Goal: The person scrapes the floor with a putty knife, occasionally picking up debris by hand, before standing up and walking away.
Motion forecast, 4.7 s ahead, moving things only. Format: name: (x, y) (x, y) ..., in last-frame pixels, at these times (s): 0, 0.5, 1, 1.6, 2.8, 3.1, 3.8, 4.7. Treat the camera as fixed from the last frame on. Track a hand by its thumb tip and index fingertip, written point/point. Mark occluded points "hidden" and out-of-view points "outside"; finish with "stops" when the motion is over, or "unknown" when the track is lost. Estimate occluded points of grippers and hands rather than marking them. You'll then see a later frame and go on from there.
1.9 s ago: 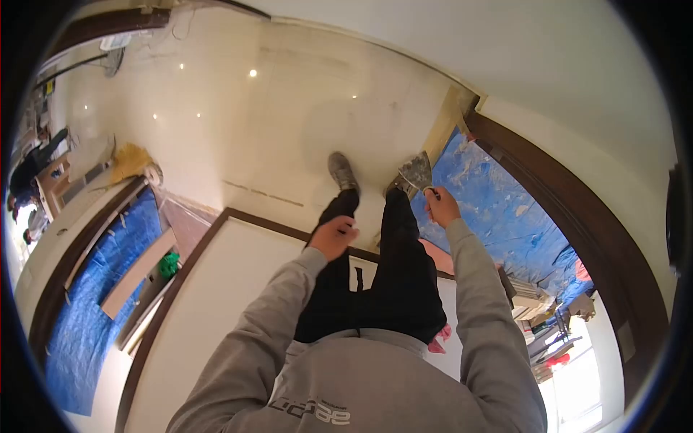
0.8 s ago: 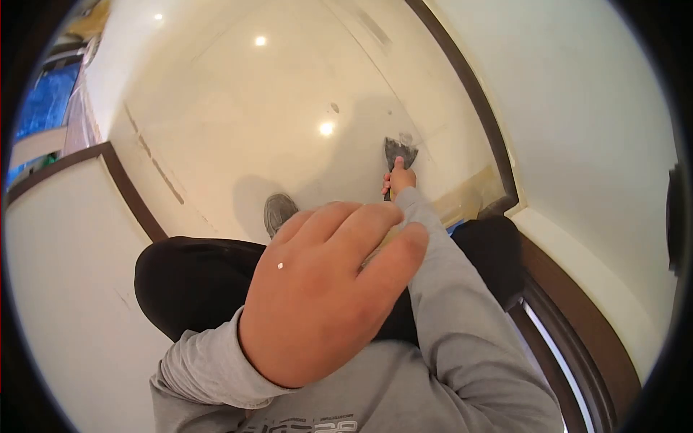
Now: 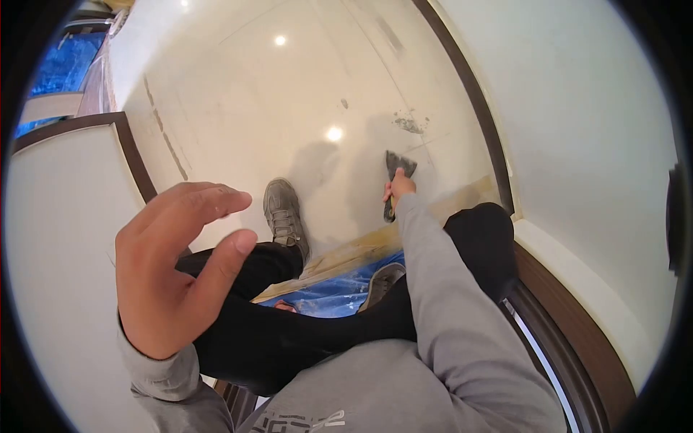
metal putty knife with black and yellow handle: (397, 176) (406, 176) (418, 175) (453, 137) (434, 167) (399, 99) (432, 111) (351, 198)
left hand: (235, 229)/(233, 201) (271, 310)/(255, 257) (286, 325)/(264, 262) (317, 347)/(301, 275) (264, 340)/(233, 285) (271, 355)/(234, 302) (270, 375)/(237, 326) (237, 365)/(212, 330)
right hand: (403, 167)/(391, 180) (412, 163)/(401, 175) (424, 167)/(412, 173) (451, 127)/(453, 137) (425, 159)/(435, 173) (390, 92)/(399, 115) (424, 101)/(430, 121) (342, 210)/(353, 202)

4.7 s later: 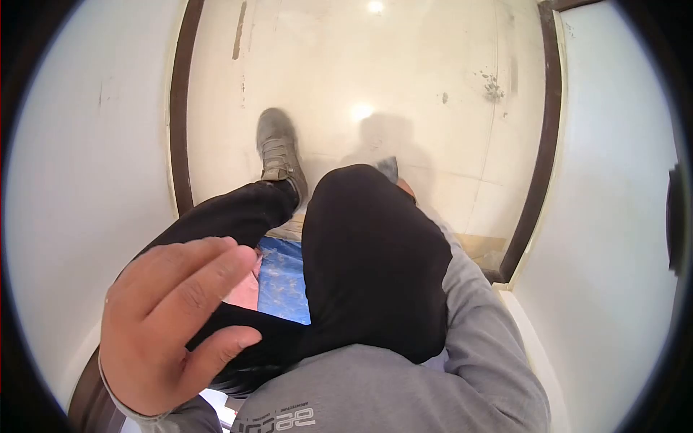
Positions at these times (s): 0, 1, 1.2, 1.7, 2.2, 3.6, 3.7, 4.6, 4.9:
metal putty knife with black and yellow handle: (391, 174) (365, 151) (357, 154) (358, 102) (355, 128) (106, 187) (138, 138) (161, 146) (161, 140)
left hand: (261, 339)/(242, 261) (329, 122)/(340, 150) (341, 142)/(355, 150) (332, 118)/(348, 128) (313, 113)/(318, 119) (115, 239)/(99, 177) (143, 194)/(136, 152) (158, 201)/(152, 146) (158, 199)/(155, 142)
right hand: (377, 180)/(388, 178) (362, 140)/(356, 151) (353, 141)/(362, 154) (358, 90)/(349, 106) (355, 112)/(348, 125) (457, 185)/(459, 185) (459, 184)/(461, 185) (464, 188)/(467, 186) (479, 176)/(482, 153)

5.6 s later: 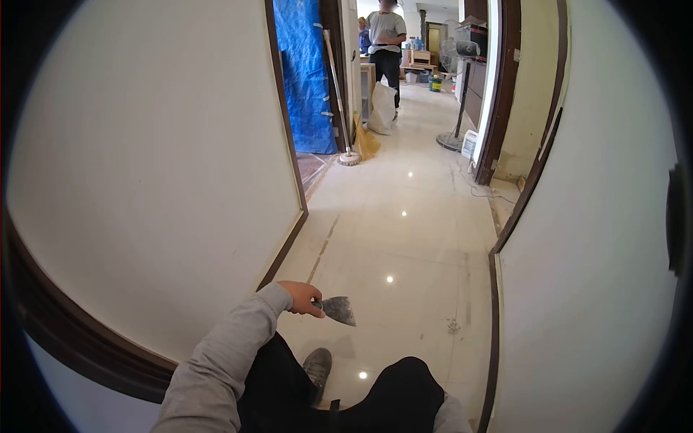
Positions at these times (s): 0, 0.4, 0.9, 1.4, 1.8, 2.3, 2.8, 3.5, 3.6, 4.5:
metal putty knife with black and yellow handle: (326, 306) (324, 304) (323, 302) (325, 303) (324, 303) (325, 305) (323, 308) (325, 309) (326, 309) (238, 287)
left hand: (325, 317)/(315, 306) (323, 315)/(313, 305) (322, 314)/(312, 306) (325, 314)/(313, 307) (324, 315)/(313, 308) (325, 317)/(314, 309) (323, 319)/(314, 311) (325, 323)/(316, 313) (326, 323)/(317, 311) (241, 296)/(240, 297)
right hand: (432, 393)/(437, 392) (433, 390)/(438, 392) (458, 327)/(460, 334) (587, 372)/(664, 236) unknown

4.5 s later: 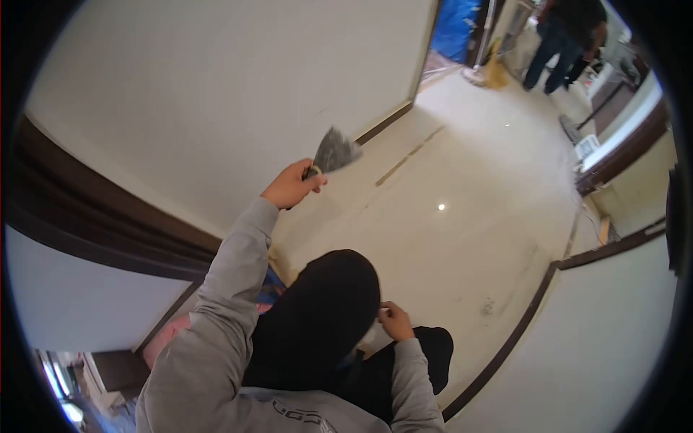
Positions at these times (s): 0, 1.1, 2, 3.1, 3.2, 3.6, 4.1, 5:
metal putty knife with black and yellow handle: (323, 163) (280, 268) (287, 289) (294, 282) (301, 271) (306, 270) (292, 275) (301, 265)
left hand: (323, 177)/(319, 177) (282, 267)/(277, 277) (291, 289)/(282, 301) (297, 279)/(288, 294) (302, 274)/(294, 285) (311, 267)/(304, 275) (300, 272)/(292, 285) (307, 263)/(298, 275)
right hand: (377, 309)/(380, 307) (374, 316)/(376, 315) (379, 318)/(382, 317) (386, 317)/(389, 316) (384, 317)/(387, 316) (386, 319)/(390, 317) (391, 319)/(394, 317) (380, 312)/(384, 310)

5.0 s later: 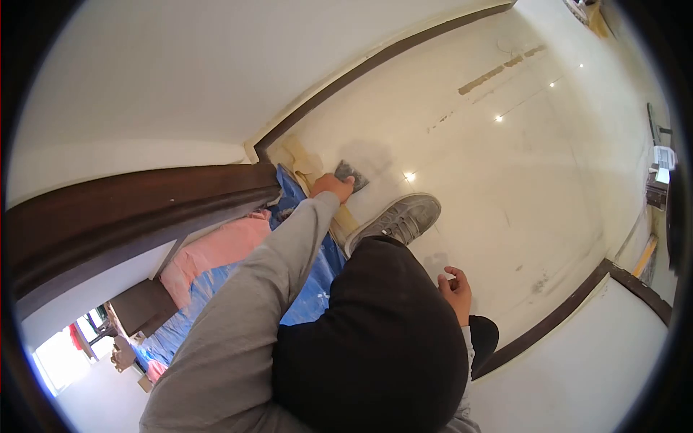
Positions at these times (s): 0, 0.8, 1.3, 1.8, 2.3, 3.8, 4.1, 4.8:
metal putty knife with black and yellow handle: (343, 182) (336, 189) (344, 181) (340, 190) (340, 198) (375, 168) (371, 166) (361, 175)
left hand: (352, 182)/(338, 195) (340, 185)/(326, 202) (351, 178)/(335, 186) (348, 186)/(336, 204) (347, 193)/(331, 197) (378, 168)/(365, 185) (380, 163)/(364, 180) (371, 170)/(356, 187)

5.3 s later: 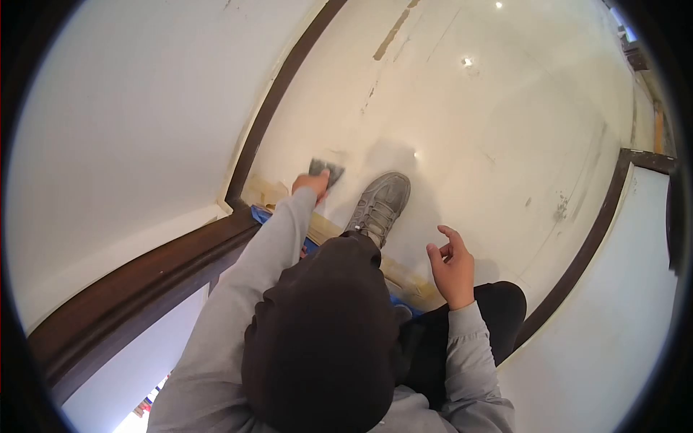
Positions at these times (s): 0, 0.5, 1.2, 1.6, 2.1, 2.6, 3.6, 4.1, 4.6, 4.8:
metal putty knife with black and yellow handle: (321, 180) (311, 155) (385, 146) (359, 212) (353, 202) (350, 190) (366, 201) (348, 174) (350, 210) (333, 190)
left hand: (327, 169)/(322, 192) (315, 142)/(315, 155) (372, 132)/(383, 141) (343, 206)/(357, 213) (341, 200)/(355, 206) (342, 184)/(356, 196) (350, 189)/(362, 197) (334, 166)/(353, 180) (334, 200)/(349, 213) (320, 184)/(336, 192)
right hand: (433, 249)/(442, 231) (426, 247)/(435, 226) (373, 165)/(379, 148) (349, 213)/(360, 215) (342, 197)/(360, 199) (335, 190)/(352, 201) (348, 183)/(363, 192) (336, 169)/(347, 185) (336, 205)/(356, 201) (321, 187)/(340, 192)

